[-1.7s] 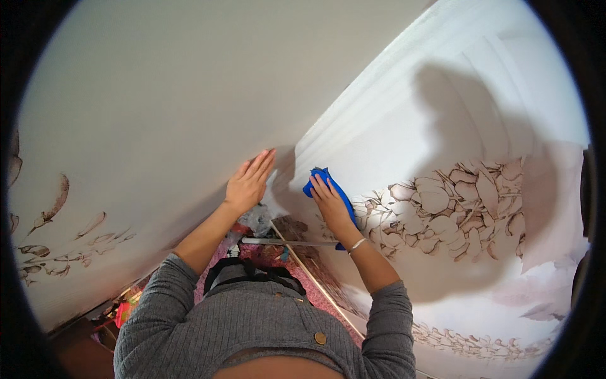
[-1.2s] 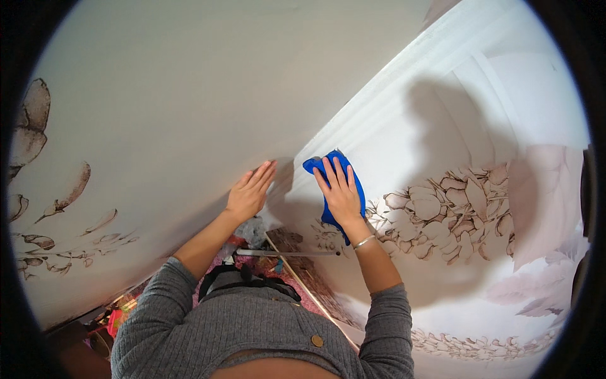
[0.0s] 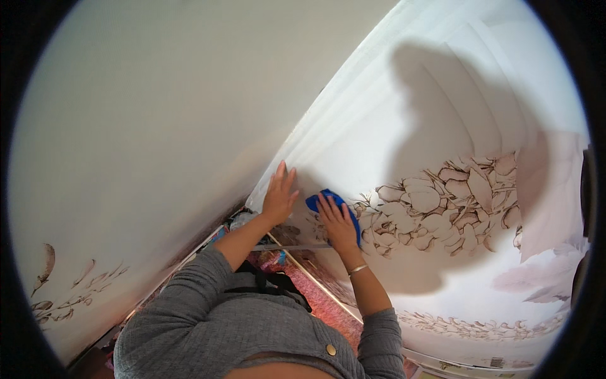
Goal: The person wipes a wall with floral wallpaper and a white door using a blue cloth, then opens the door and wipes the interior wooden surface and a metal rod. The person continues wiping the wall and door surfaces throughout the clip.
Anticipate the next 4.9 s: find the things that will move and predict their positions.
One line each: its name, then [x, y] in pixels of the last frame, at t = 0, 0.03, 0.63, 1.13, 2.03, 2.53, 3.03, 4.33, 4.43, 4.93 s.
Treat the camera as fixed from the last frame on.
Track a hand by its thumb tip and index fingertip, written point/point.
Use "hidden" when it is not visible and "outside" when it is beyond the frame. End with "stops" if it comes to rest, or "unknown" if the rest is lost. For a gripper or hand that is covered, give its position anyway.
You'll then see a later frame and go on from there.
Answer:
blue cloth: [333, 208] [336, 207] [328, 213] [349, 214] [388, 240] [403, 275] [383, 268] [428, 304] [433, 297] [413, 298]
left hand: [291, 195]/[291, 173] [296, 190]/[295, 168] [303, 206]/[300, 188] [320, 191]/[315, 168] [357, 221]/[361, 198] [380, 265]/[392, 252] [371, 264]/[379, 248] [409, 293]/[424, 284] [413, 285]/[428, 272] [390, 278]/[404, 270]
right hand: [327, 219]/[318, 202] [329, 216]/[320, 199] [324, 221]/[316, 205] [340, 219]/[338, 203] [380, 245]/[377, 232] [399, 278]/[397, 270] [372, 277]/[372, 266] [425, 300]/[439, 301] [427, 293]/[443, 295] [418, 296]/[427, 305]

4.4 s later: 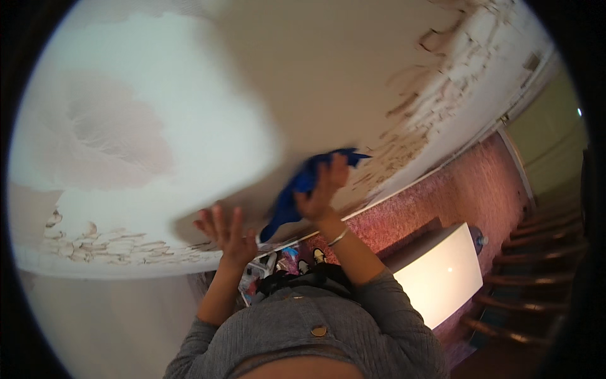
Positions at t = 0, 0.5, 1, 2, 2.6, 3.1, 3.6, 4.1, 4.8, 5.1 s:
blue cloth: [308, 185] [315, 200] [281, 202] [378, 166] [399, 148] [418, 157] [405, 164] [428, 148] [447, 141] [454, 131]
left hand: [251, 230]/[236, 207] [256, 236]/[249, 217] [237, 225]/[223, 205] [339, 189]/[338, 170] [364, 165]/[368, 147] [395, 170]/[404, 156] [376, 185]/[386, 167] [406, 168]/[419, 150] [429, 153]/[438, 139] [428, 153]/[435, 139]
right hand: [294, 195]/[314, 164] [316, 191]/[344, 175] [270, 201]/[264, 190] [358, 167]/[374, 148] [385, 145]/[398, 128] [432, 142]/[436, 143] [411, 153]/[421, 153] [440, 138]/[443, 138] [458, 129]/[459, 130] [443, 132]/[454, 121]

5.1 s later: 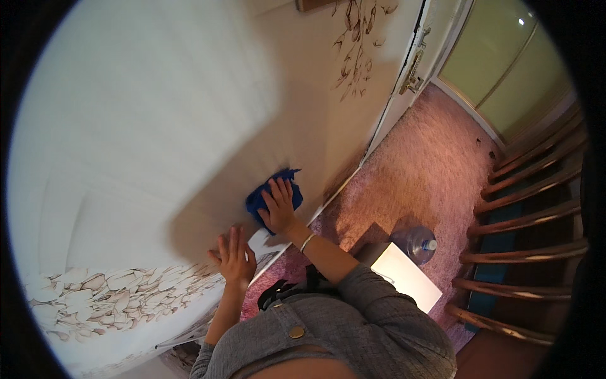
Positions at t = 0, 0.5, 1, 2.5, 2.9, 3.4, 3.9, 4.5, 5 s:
blue cloth: [273, 197] [310, 173] [296, 181] [341, 144] [367, 112] [358, 124] [362, 133] [386, 99] [398, 114]
left hand: [244, 246]/[242, 228] [273, 214]/[276, 192] [268, 219]/[268, 198] [307, 182]/[312, 160] [344, 132]/[349, 111] [340, 139]/[346, 120] [359, 125]/[365, 107] [369, 110]/[373, 91] [388, 90]/[388, 73]
right hand: [256, 207]/[263, 187] [319, 155]/[332, 147] [283, 179]/[296, 158] [329, 145]/[340, 132] [369, 101]/[376, 95] [354, 118]/[362, 112] [370, 118]/[369, 122] [378, 98]/[390, 87] [389, 103]/[395, 97]

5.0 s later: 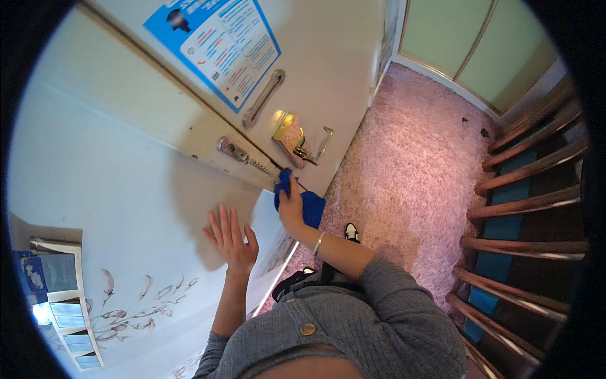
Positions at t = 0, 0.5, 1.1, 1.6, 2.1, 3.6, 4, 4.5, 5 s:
blue cloth: [299, 202] [292, 204] [289, 137] [297, 132] [317, 78] [310, 97] [334, 58] [318, 65] [342, 33]
left hand: [243, 226]/[231, 208] [272, 216]/[256, 196] [299, 187]/[285, 164] [309, 172]/[292, 151] [322, 170]/[305, 145] [306, 126]/[296, 105] [323, 81]/[313, 62] [314, 98]/[298, 81] [310, 95]/[299, 78]
right hand: [284, 192]/[295, 175] [293, 195]/[292, 184] [285, 141]/[287, 118] [298, 109]/[303, 90] [320, 58]/[331, 46] [306, 111]/[295, 103] [326, 59]/[324, 44] [309, 70]/[309, 51] [335, 22]/[344, 10]

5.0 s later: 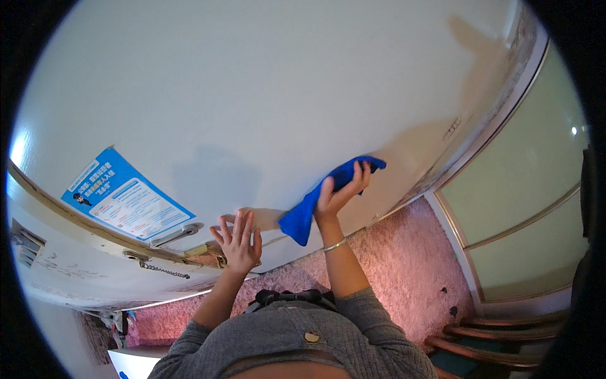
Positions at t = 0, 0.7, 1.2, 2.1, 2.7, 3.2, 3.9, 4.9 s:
blue cloth: [327, 194] [340, 180] [327, 193] [343, 197] [387, 172] [392, 162] [381, 170] [431, 140]
left hand: [255, 229]/[250, 212] [252, 224]/[252, 209] [252, 224]/[251, 210] [298, 221]/[299, 205] [331, 193]/[337, 174] [340, 185]/[346, 166] [342, 197]/[351, 180] [418, 158]/[413, 138]
right hand: [329, 176]/[358, 163] [309, 180]/[337, 164] [307, 194]/[347, 167] [338, 191]/[356, 178] [409, 155]/[417, 152] [397, 149]/[409, 139] [374, 166]/[387, 153] [418, 144]/[422, 134]

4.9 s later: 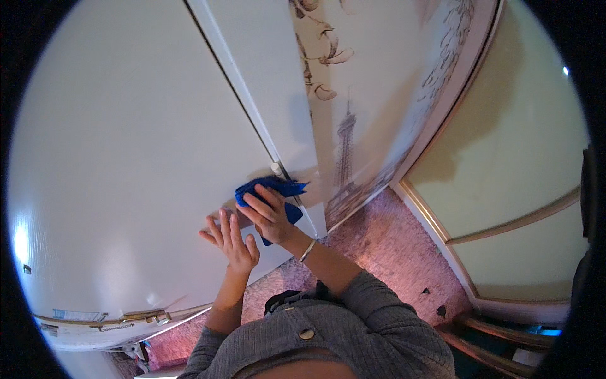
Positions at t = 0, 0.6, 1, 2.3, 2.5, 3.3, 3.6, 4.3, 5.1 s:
blue cloth: [272, 199] [312, 143] [316, 90] outside outside [421, 1] [370, 33] [401, 19] [429, 31]
left hand: [249, 235]/[232, 213] [292, 203]/[271, 171] [321, 183]/[292, 140] [261, 204]/[236, 167] [268, 189]/[240, 157] [354, 99]/[343, 66] [332, 78]/[324, 45] [355, 31]/outside [391, 35]/[389, 9]
right hand: [250, 212]/[240, 206] [294, 158]/[295, 134] [299, 117]/[290, 84] unknown

